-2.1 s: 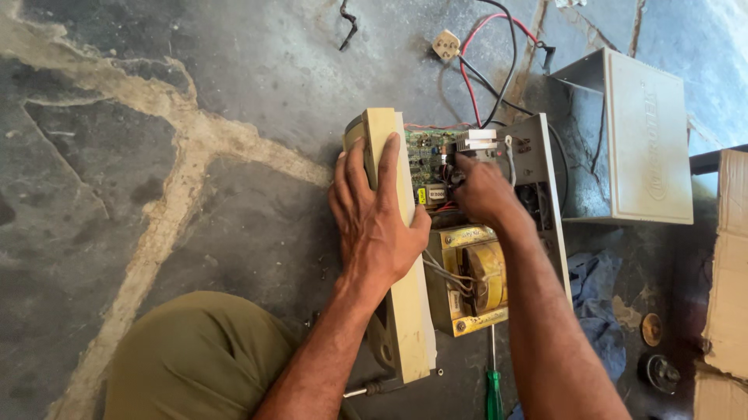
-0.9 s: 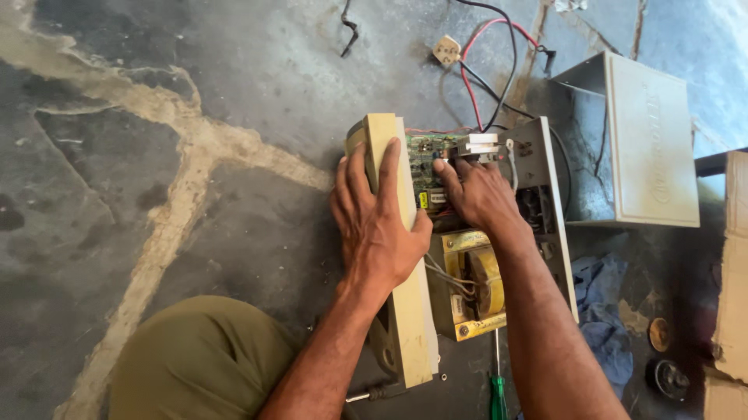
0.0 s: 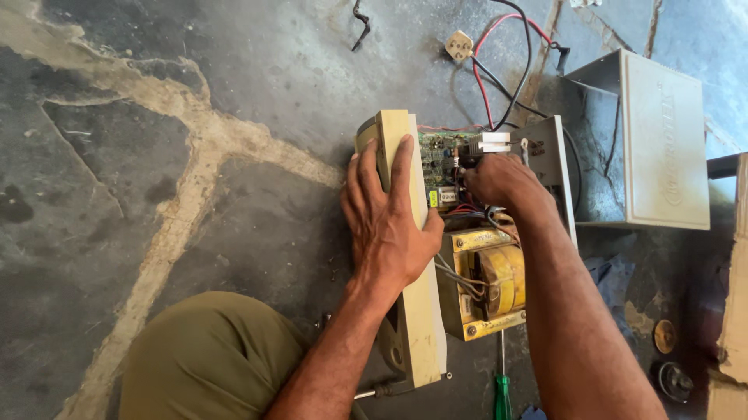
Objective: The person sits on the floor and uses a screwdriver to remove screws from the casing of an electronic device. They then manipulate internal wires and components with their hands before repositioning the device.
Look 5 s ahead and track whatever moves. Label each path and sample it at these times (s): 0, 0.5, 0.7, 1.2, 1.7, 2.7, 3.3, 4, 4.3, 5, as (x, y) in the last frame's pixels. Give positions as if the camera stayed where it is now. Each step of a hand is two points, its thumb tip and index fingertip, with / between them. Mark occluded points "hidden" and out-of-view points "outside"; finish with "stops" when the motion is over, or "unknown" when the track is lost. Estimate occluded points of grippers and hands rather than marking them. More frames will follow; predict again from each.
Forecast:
small dark cleaning rag: (467, 167) (472, 162) (471, 172) (467, 170) (472, 172) (501, 171) (473, 175) (459, 149) stops
right hand: (469, 168)/(487, 177) (458, 166)/(476, 176) (467, 171)/(481, 185) (482, 189)/(484, 187) (473, 182)/(471, 167) (517, 183)/(519, 186) (484, 192)/(475, 186) (478, 155)/(473, 142) (480, 160)/(478, 143) (476, 154)/(475, 146)

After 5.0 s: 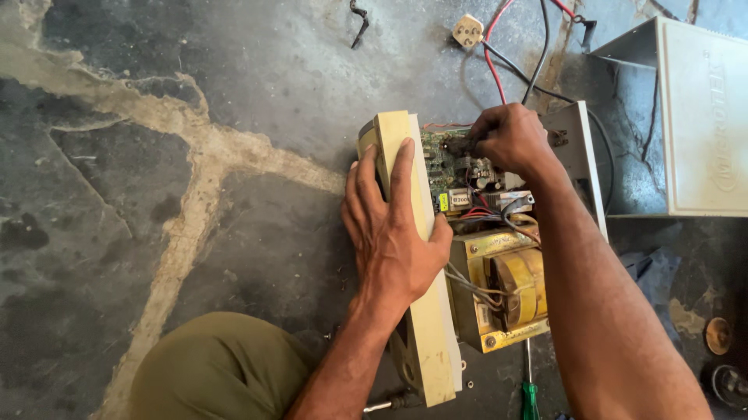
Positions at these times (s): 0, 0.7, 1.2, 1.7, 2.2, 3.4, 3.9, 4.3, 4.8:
small dark cleaning rag: (462, 146) (460, 138) (486, 94) (502, 116) outside hidden hidden hidden hidden
blue cloth: (652, 282) (652, 282) (652, 282) (652, 282) (652, 282) outside outside outside (623, 416)
left hand: (439, 222)/(403, 141) (435, 223)/(405, 144) (436, 226)/(406, 146) (437, 226)/(406, 146) (438, 224)/(409, 151) (400, 242)/(338, 180) (421, 241)/(359, 176) (534, 358)/(569, 315) (437, 288)/(391, 229)
right hand: (476, 149)/(475, 140) (476, 144)/(470, 132) (487, 98)/(489, 98) (519, 101)/(505, 94) outside outside outside outside (632, 376)/(647, 349)

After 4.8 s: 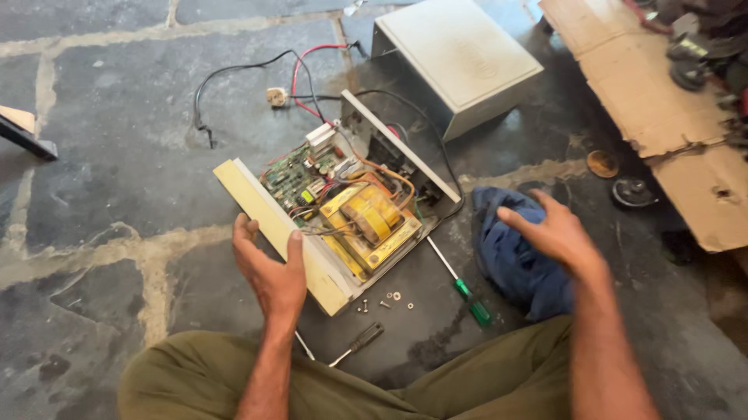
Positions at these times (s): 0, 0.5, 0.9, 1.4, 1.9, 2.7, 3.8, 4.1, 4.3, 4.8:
open inverter chassis with transformer and circuit board: (337, 201) (336, 188) (337, 194) (330, 197) (335, 187) (427, 186) (483, 233) (449, 207) (405, 187) (363, 190)
blue cloth: (520, 251) (569, 242) (549, 266) stops
left hand: (298, 238)/(241, 220) (296, 220)/(276, 225) (274, 211)/(290, 209) (276, 221)/(280, 214) (294, 229)/(273, 192) (384, 279)/(337, 164) (410, 212)/(395, 153) (439, 289)/(380, 180) (406, 275)/(340, 179) (306, 232)/(287, 197)
right hand: (504, 219)/(535, 194) (560, 226)/(594, 214) (452, 220)/(470, 188) (456, 201)/(450, 206) (459, 199)/(435, 199) (503, 205)/(469, 186) (505, 216)/(470, 205) (507, 212)/(472, 202) (490, 204)/(454, 198) (459, 186)/(418, 189)

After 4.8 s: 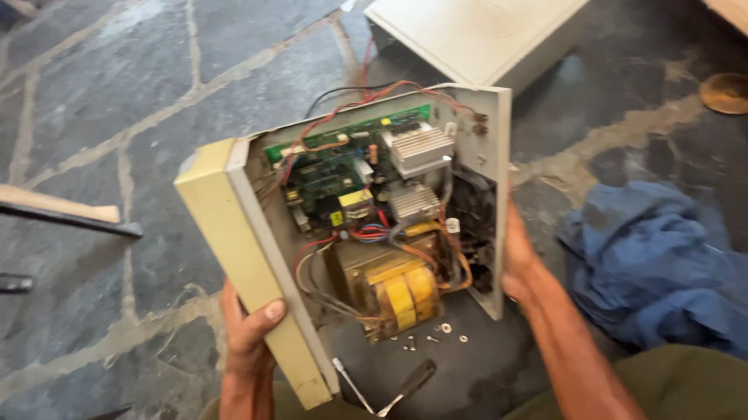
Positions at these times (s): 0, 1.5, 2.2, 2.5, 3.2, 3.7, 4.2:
open inverter chassis with transformer and circuit board: (353, 231) (357, 223) (369, 226) (367, 224) (371, 225) (375, 236) (381, 249)
left hand: (274, 307)/(269, 258) (271, 245)/(294, 245) (282, 242)/(300, 243) (281, 244)/(299, 244) (288, 247)/(307, 243) (290, 254)/(313, 242) (277, 257)/(294, 249)
right hand: (507, 186)/(455, 198) (443, 229)/(448, 185) (447, 228)/(452, 185) (449, 224)/(460, 183) (449, 220)/(469, 181) (445, 214)/(477, 182) outside/(533, 307)

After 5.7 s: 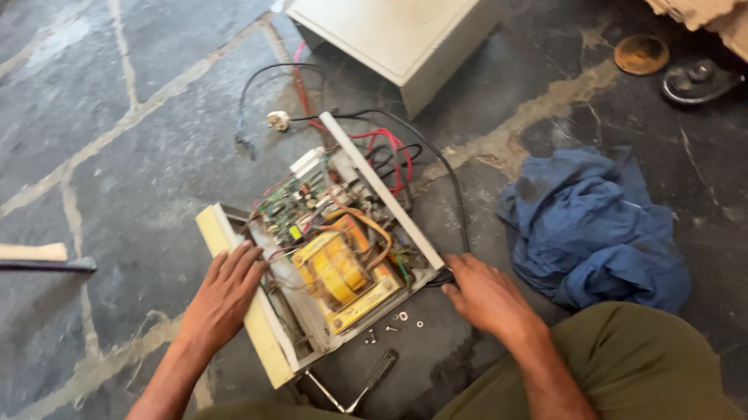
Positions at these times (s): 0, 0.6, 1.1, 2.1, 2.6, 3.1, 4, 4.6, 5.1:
open inverter chassis with transformer and circuit board: (320, 247) (315, 243) (327, 252) (316, 259) (314, 273) (325, 267) (333, 273) (341, 275) (358, 268)
green-handled screwdriver: hidden (466, 279) (488, 290) (536, 316) stops
left hand: (247, 288)/(263, 261) (236, 310)/(243, 266) (250, 307)/(267, 279) (296, 356)/(284, 317) (262, 264)/(256, 244) (284, 187)/(286, 173) (242, 240)/(240, 218) (267, 299)/(250, 291) (281, 309)/(258, 305)
right hand: (447, 288)/(450, 258) (472, 302)/(489, 281) (437, 287)/(445, 247) (404, 175)/(412, 166) (445, 265)/(437, 263) (437, 326)/(417, 334) (465, 183)/(449, 215) (377, 126)/(388, 161) (382, 113)/(393, 148)

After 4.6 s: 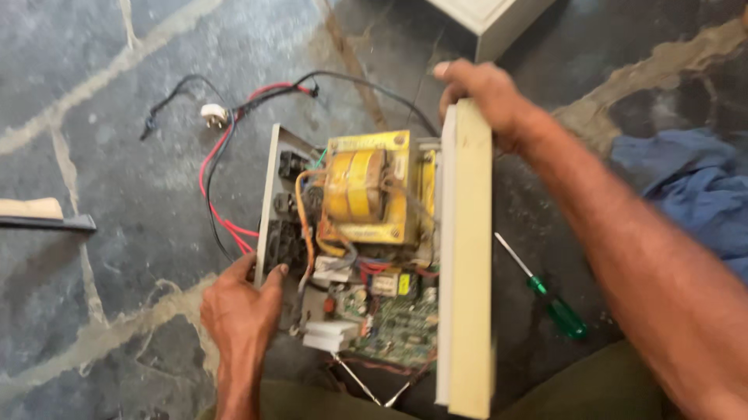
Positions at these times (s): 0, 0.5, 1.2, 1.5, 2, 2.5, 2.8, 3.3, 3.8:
open inverter chassis with transformer and circuit board: (372, 251) (394, 245) (387, 267) (385, 267) (403, 257) stops
left hand: (280, 267)/(259, 255) (296, 281)/(268, 273) (260, 272)/(305, 255) (260, 287)/(307, 264) (268, 307)/(304, 268) (219, 290)/(267, 266) (218, 291)/(257, 270) (280, 296)/(277, 281) (336, 365)/(322, 354)
right hand: (447, 77)/(448, 124) (452, 65)/(455, 110) (482, 391)/(534, 280) (498, 375)/(533, 267) (529, 346)/(552, 238) (484, 412)/(512, 380) (394, 410)/(383, 377) (541, 371)/(542, 367) outside/(441, 408)

